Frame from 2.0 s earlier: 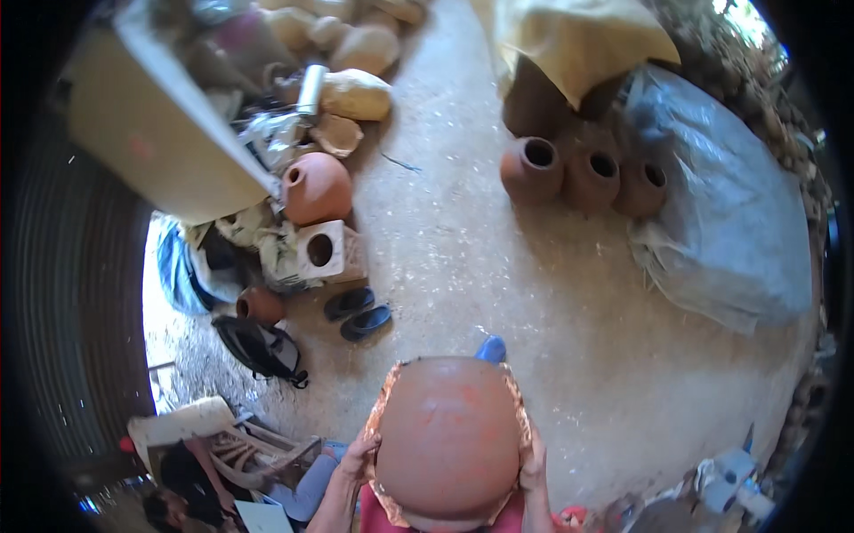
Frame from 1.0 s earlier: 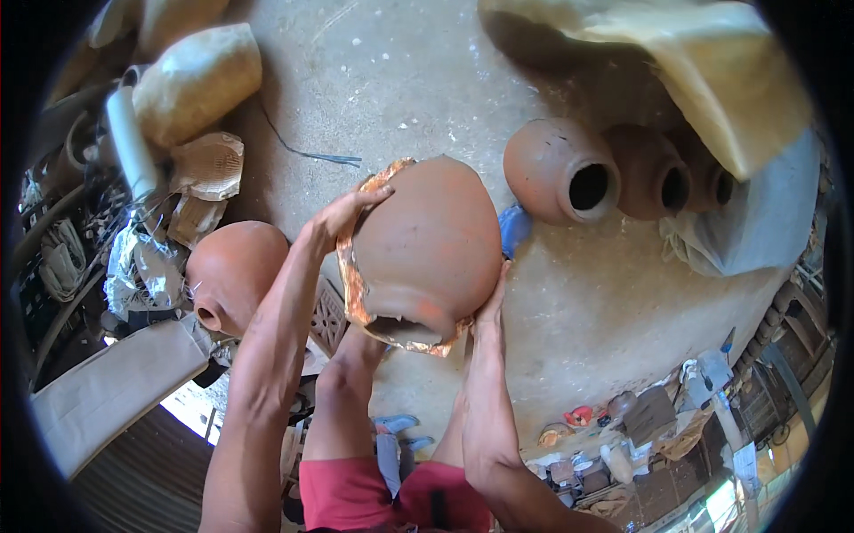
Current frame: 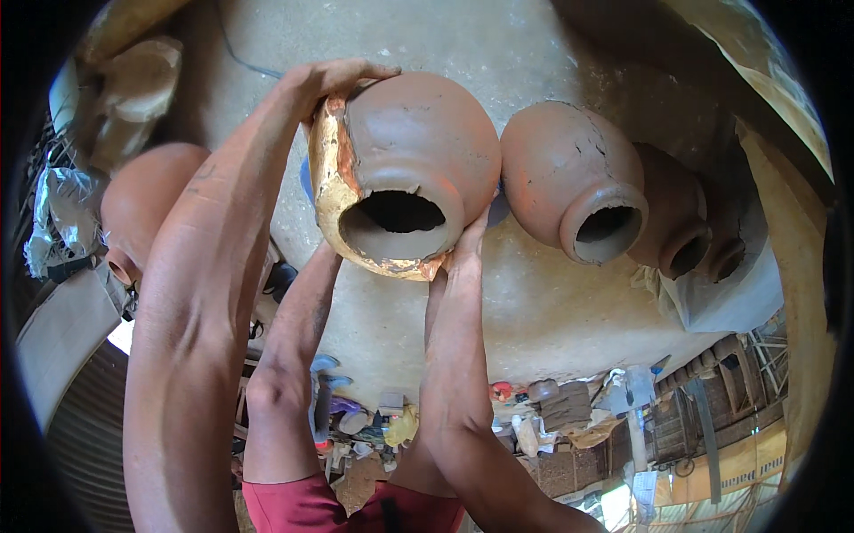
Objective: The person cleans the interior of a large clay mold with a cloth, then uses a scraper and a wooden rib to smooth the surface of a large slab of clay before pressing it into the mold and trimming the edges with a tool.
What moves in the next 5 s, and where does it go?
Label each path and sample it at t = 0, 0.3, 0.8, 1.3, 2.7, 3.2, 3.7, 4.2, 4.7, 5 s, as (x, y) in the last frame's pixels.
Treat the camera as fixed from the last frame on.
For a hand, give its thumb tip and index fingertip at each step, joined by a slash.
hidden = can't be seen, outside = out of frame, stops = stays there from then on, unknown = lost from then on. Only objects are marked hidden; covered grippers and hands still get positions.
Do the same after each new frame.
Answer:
clay pot in a yellowish half mold: (404, 171) (403, 163) (411, 157) (415, 158) (422, 162) (415, 159) (389, 147) stops
square clay stove with round hole: (230, 274) (230, 274) (230, 274) (230, 274) (230, 274) (230, 274) (230, 274) (230, 274) (230, 274) (237, 258)
left hand: (402, 73)/(392, 101) (403, 62)/(391, 87) (416, 53)/(399, 74) (422, 49)/(406, 84) (443, 68)/(446, 65) (438, 56)/(439, 60) (290, 311)/(295, 297) (345, 356)/(349, 336) (322, 389)/(329, 378) (364, 419)/(373, 410)
right hand: (501, 192)/(460, 176) (499, 185)/(456, 178) (501, 187)/(457, 178) (504, 188)/(460, 181) (511, 208)/(493, 185) (514, 206)/(499, 187) (478, 255)/(483, 250) (580, 280)/(587, 257) (244, 277)/(228, 233) (240, 243)/(243, 222)

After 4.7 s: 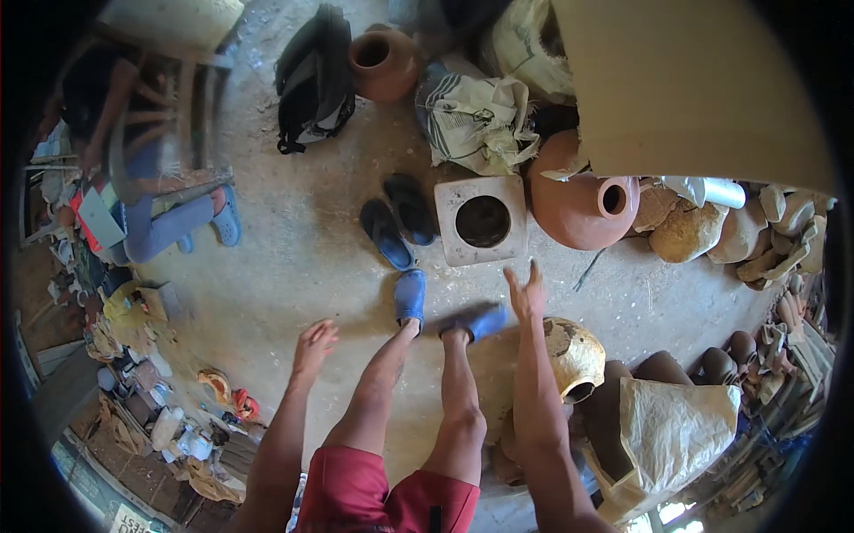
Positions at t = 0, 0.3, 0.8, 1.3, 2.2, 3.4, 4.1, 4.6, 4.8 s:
square clay stove with round hole: (482, 220) (481, 224) (464, 252) (478, 205) outside outside stops
left hand: (330, 329)/(331, 322) (323, 389)/(323, 385) (321, 402)/(320, 394) (282, 300)/(284, 296) (247, 289)/(261, 299) (211, 277)/(219, 279) (207, 284)/(213, 272) (224, 249)/(239, 222) (204, 289)/(212, 288)
right hand: (505, 272)/(536, 260) (496, 233)/(508, 235) (491, 266)/(507, 256) (531, 254)/(552, 233) outside (375, 99)/(388, 98) (491, 460)/(493, 454) (453, 455)/(459, 446) (419, 471)/(426, 463)

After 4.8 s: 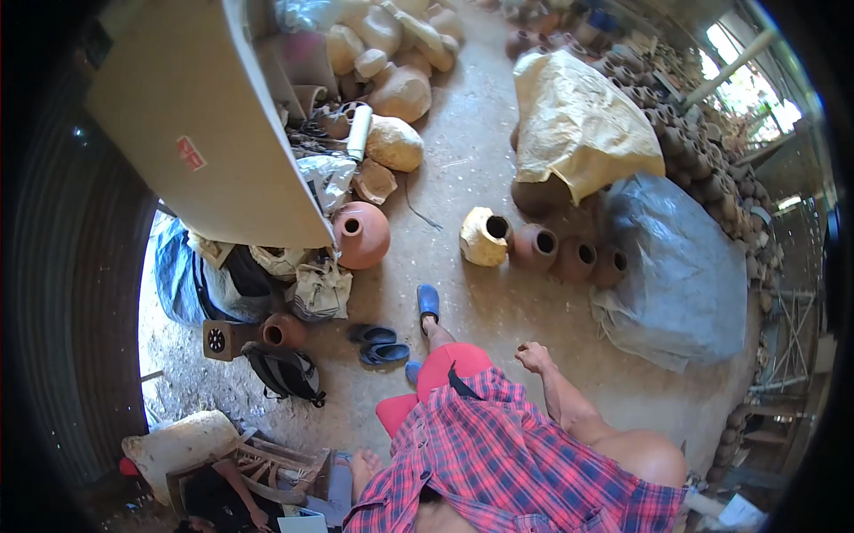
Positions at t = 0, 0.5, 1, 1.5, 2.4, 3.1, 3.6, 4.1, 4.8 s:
left hand: (358, 446)/(363, 446) (338, 402)/(342, 403) (450, 386)/(444, 382) (593, 364)/(587, 364) (556, 499)/(552, 492) outside outside outside (494, 532)/(488, 528)
right hand: (516, 354)/(519, 349) (546, 406)/(547, 402) (539, 500)/(533, 503) (438, 514)/(434, 512) outside outside outside outside (527, 527)/(533, 522)

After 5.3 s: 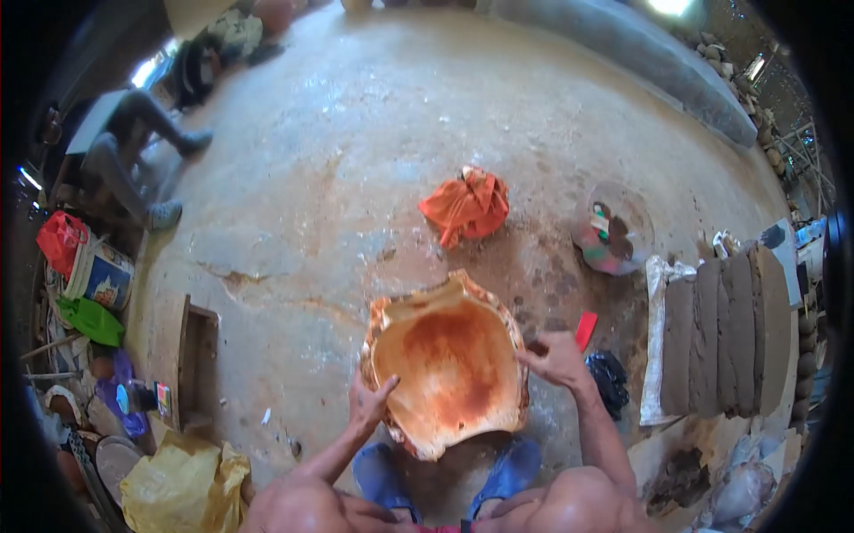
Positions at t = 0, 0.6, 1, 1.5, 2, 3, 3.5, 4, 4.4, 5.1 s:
orange-stained half mold: (446, 368) (451, 371) (447, 364) (450, 349) (458, 356) (503, 361) (495, 359) (480, 370) (481, 382) (482, 374)
orange cloth bundle: (466, 205) (478, 225) (515, 254) (447, 430) (415, 374) (510, 356) (489, 419) (507, 362) (513, 322) (508, 320)
left hand: (395, 379)/(374, 355) (399, 386)/(378, 366) (391, 367)/(377, 347) (390, 359)/(384, 344) (378, 358)/(397, 357) (464, 369)/(449, 322) (448, 381)/(432, 336) (439, 381)/(422, 334) (442, 377)/(427, 329) (435, 376)/(424, 327)
right hand: (516, 366)/(522, 347) (474, 225)/(490, 188) (525, 236)/(527, 217) (460, 433)/(456, 418) (421, 375)/(426, 357) (512, 361)/(522, 351) (492, 416)/(497, 398) (502, 378)/(510, 358) (517, 331)/(531, 311) (511, 333)/(527, 321)

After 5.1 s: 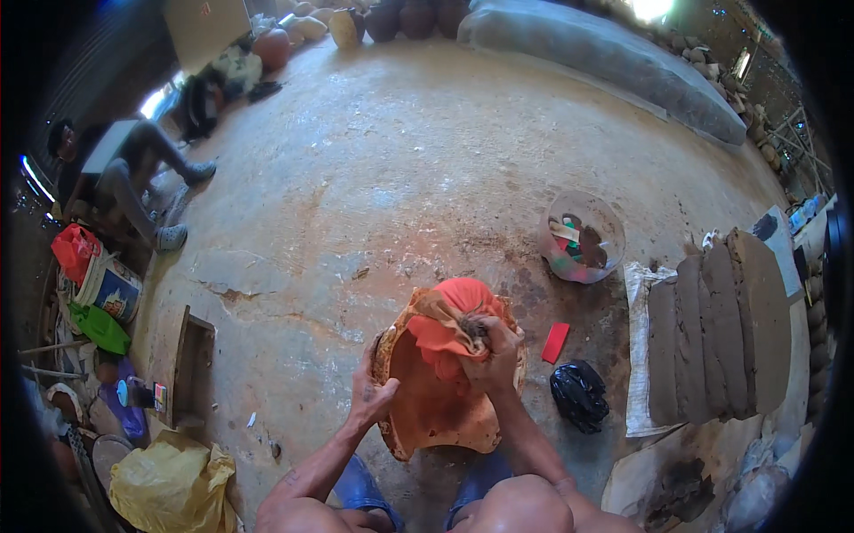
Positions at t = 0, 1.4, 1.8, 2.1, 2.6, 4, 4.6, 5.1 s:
orange-stained half mold: (440, 380) (420, 383) (443, 371) (420, 382) (416, 372) stops
orange cloth bundle: (456, 324) (435, 345) (458, 227) (445, 230) stops
red plastic scraper: (555, 342) (555, 342) (550, 340) (545, 338) (537, 335) (616, 216) (768, 251) (746, 227)
left hand: (394, 379)/(384, 334) (376, 381)/(361, 343) (383, 379)/(370, 342) (357, 389)/(338, 357) (300, 456)/(275, 419) (382, 495)/(358, 474) (734, 246)/(708, 253) (714, 234)/(694, 252)
right hand: (457, 335)/(472, 323) (433, 335)/(452, 309) (446, 220)/(457, 210) (523, 298)/(549, 288) (537, 354)/(538, 355) (609, 237)/(612, 240) (767, 266)/(766, 270) (742, 246)/(736, 247)

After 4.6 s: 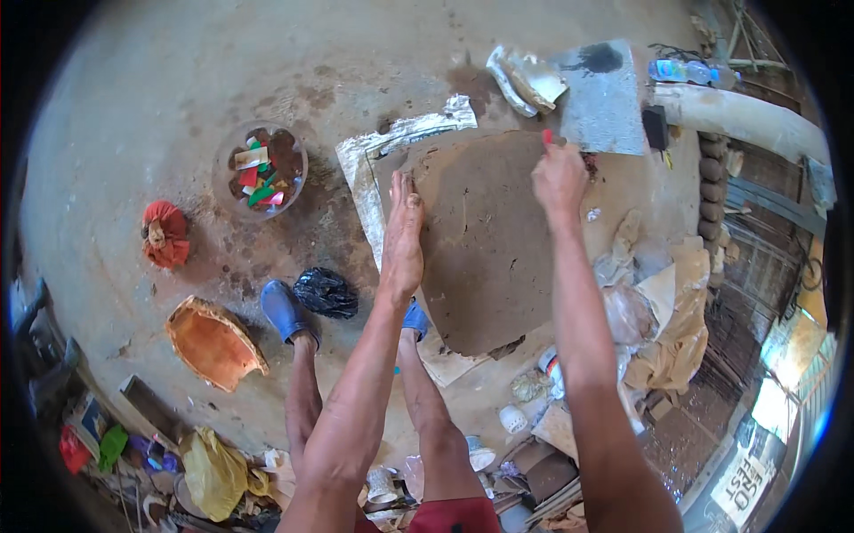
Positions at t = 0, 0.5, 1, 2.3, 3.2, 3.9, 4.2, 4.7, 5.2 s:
red plastic scraper: (548, 139) (426, 163) (474, 351) (505, 277) (536, 320) (552, 273) (546, 306) (453, 347) (570, 237)
left hand: (408, 200)/(393, 177) (350, 210)/(370, 180) (407, 365)/(412, 349) (452, 340)/(477, 329) (484, 327)/(504, 322) (496, 319)/(513, 316) (493, 317)/(511, 315) (418, 367)/(428, 350) (317, 415)/(312, 396)
right hand: (547, 153)/(548, 155) (451, 170)/(443, 166) (485, 362)/(474, 351) (517, 286)/(506, 276) (545, 329)/(539, 319) (564, 283)/(557, 273) (556, 318)/(552, 307) (453, 358)/(456, 352) (563, 243)/(564, 249)

